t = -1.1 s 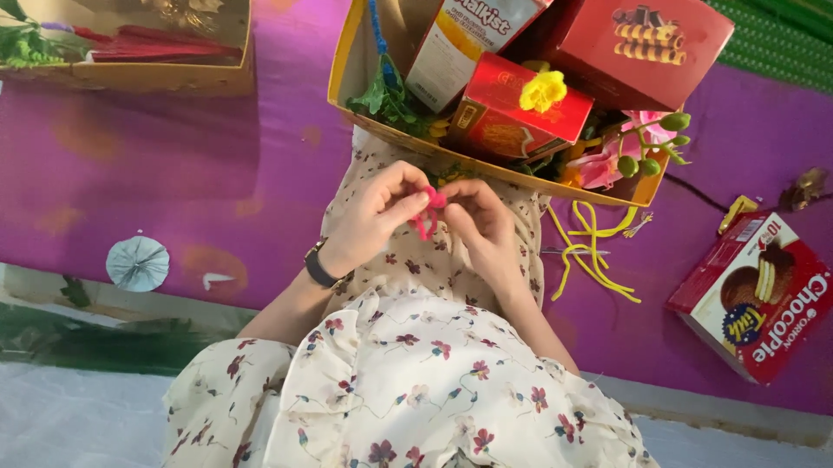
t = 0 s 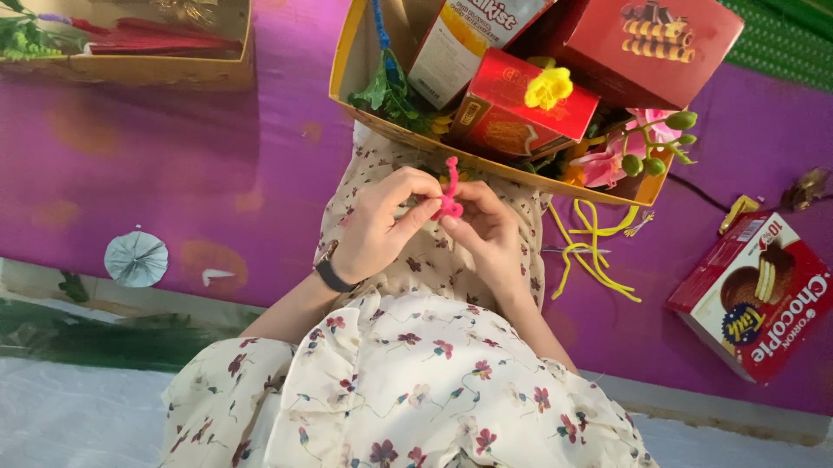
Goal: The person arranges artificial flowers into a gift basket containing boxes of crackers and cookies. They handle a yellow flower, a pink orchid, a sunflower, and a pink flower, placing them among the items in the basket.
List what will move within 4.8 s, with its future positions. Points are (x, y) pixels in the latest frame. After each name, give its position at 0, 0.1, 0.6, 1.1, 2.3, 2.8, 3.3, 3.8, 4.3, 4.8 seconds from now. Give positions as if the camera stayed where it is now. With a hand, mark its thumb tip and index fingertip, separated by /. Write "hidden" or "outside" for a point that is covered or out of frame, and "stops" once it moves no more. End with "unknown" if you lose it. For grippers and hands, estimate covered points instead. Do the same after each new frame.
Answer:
pink pipe cleaner flower: (449, 202) (452, 202) (451, 202) (454, 213) (448, 230) (440, 201) (443, 199) (445, 207) (445, 211) (461, 215)
left hand: (436, 198)/(443, 201) (439, 199)/(445, 201) (439, 196)/(443, 197) (443, 222)/(447, 213) (445, 237)/(450, 216) (443, 217)/(434, 184) (444, 207)/(451, 195) (447, 208)/(451, 213) (444, 211)/(445, 216) (452, 215)/(456, 230)
right hand: (445, 218)/(447, 194) (444, 219)/(449, 190) (446, 214)/(457, 197) (464, 203)/(466, 202) (466, 217)/(469, 218) (445, 220)/(456, 205) (458, 206)/(462, 201) (466, 197)/(468, 197) (461, 202)/(455, 200) (485, 202)/(488, 199)

